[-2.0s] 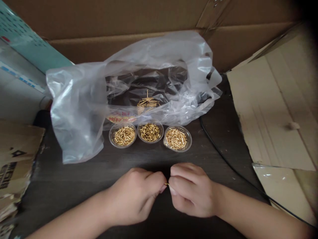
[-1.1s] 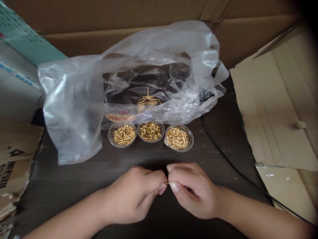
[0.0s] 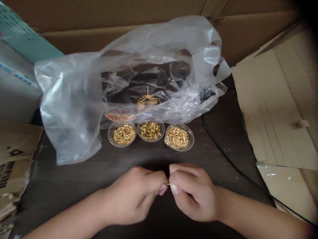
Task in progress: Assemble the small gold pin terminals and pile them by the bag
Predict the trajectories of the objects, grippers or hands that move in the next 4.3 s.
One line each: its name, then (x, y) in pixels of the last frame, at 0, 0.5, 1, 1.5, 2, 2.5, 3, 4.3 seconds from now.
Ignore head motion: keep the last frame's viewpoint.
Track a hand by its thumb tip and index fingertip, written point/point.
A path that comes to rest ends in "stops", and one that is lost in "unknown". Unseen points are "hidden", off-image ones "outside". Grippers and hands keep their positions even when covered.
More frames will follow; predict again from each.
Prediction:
left hand: (158, 187)/(158, 199) (155, 185)/(160, 196) (157, 190)/(163, 202) (153, 185)/(160, 199) (156, 187)/(161, 201) (161, 182)/(160, 193) (163, 187)/(165, 184) (157, 187)/(156, 196)
right hand: (174, 183)/(177, 199) (174, 183)/(178, 199) (175, 186)/(177, 202) (174, 182)/(179, 200) (175, 186)/(174, 201) (173, 181)/(173, 195) (171, 185)/(179, 196) (171, 180)/(170, 190)

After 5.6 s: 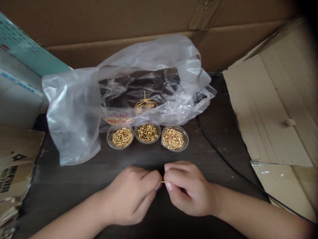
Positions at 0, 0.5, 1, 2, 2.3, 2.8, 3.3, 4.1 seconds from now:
left hand: (155, 187)/(154, 197) (162, 187)/(152, 203) (163, 184)/(151, 200) (167, 181)/(151, 200) (165, 182)/(151, 202) (165, 183)/(148, 197) (163, 184)/(149, 198) (162, 181)/(155, 196)
right hand: (168, 181)/(175, 195) (171, 185)/(176, 199) (171, 185)/(175, 200) (171, 183)/(178, 199) (170, 182)/(175, 197) (168, 182)/(176, 198) (165, 182)/(170, 197) (164, 186)/(164, 197)

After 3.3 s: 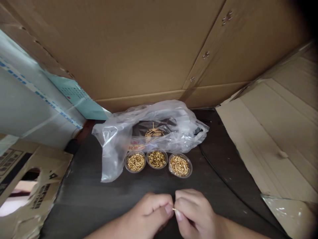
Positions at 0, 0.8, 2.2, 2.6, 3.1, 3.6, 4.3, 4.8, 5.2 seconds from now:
left hand: (176, 206)/(163, 223) (174, 203)/(168, 222) (176, 204)/(168, 222) (176, 205)/(166, 223) (179, 201)/(169, 227) (178, 199)/(169, 227) (180, 204)/(173, 228) (181, 207)/(173, 230) (180, 208)/(171, 231)
right hand: (178, 209)/(183, 225) (176, 211)/(178, 225) (179, 205)/(177, 220) (178, 205)/(180, 220) (182, 204)/(186, 221) (181, 203)/(188, 220) (181, 206)/(182, 224) (180, 205)/(185, 226) (183, 208)/(188, 226)

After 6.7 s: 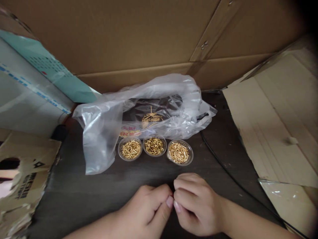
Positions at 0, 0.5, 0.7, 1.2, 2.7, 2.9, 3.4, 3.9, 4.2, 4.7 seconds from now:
small gold pin terminal: (173, 199) (173, 198) (174, 198) (167, 199) (164, 207) (165, 206) (164, 204) (163, 205) (163, 204) (163, 206)
left hand: (173, 200)/(164, 214) (170, 198)/(163, 213) (171, 201)/(162, 213) (154, 205)/(148, 217) (151, 212)/(148, 221) (153, 209)/(151, 218) (155, 211)/(152, 219) (154, 213)/(153, 223) (157, 208)/(151, 220) (154, 212)/(152, 222)
right hand: (178, 198)/(184, 213) (176, 198)/(181, 211) (179, 198)/(185, 212) (175, 202)/(180, 212) (168, 208)/(180, 221) (169, 204)/(184, 217) (168, 204)/(181, 216) (169, 205)/(178, 214) (169, 205)/(179, 215) (170, 211)/(179, 218)

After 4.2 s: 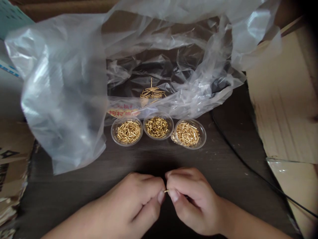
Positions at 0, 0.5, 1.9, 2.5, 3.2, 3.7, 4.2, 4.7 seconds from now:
left hand: (160, 196)/(154, 210) (156, 200)/(154, 211) (163, 198)/(154, 212) (153, 197)/(157, 208) (151, 197)/(156, 208) (150, 195)/(156, 209) (150, 194)/(158, 207) (149, 199)/(161, 209)
right hand: (173, 193)/(187, 203) (175, 198)/(186, 207) (172, 197)/(176, 215) (174, 196)/(184, 211) (172, 196)/(187, 208) (171, 194)/(188, 205) (176, 195)/(187, 208) (180, 198)/(190, 211)

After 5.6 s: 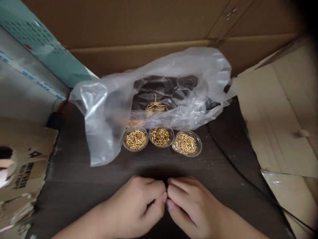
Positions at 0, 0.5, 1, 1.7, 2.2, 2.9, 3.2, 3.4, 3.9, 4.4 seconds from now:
small gold pin terminal: hidden hidden (173, 187) (171, 191) (170, 190) (167, 186) (167, 188) (168, 189) (169, 192) (168, 192)
left hand: (162, 196)/(155, 209) (163, 187)/(158, 201) (167, 190)/(171, 198) (166, 193)/(165, 206) (167, 191)/(168, 207) (158, 189)/(157, 202) (152, 188)/(157, 198) (157, 188)/(157, 195) (160, 195)/(159, 203) (159, 191)/(160, 202)
right hand: (170, 198)/(172, 208) (171, 190)/(160, 188) (173, 187)/(171, 190) (176, 188)/(171, 193) (175, 190)/(171, 193) (172, 188)/(169, 193) (170, 188)/(167, 194) (171, 186)/(170, 193) (170, 195)/(174, 205) (172, 191)/(181, 208)

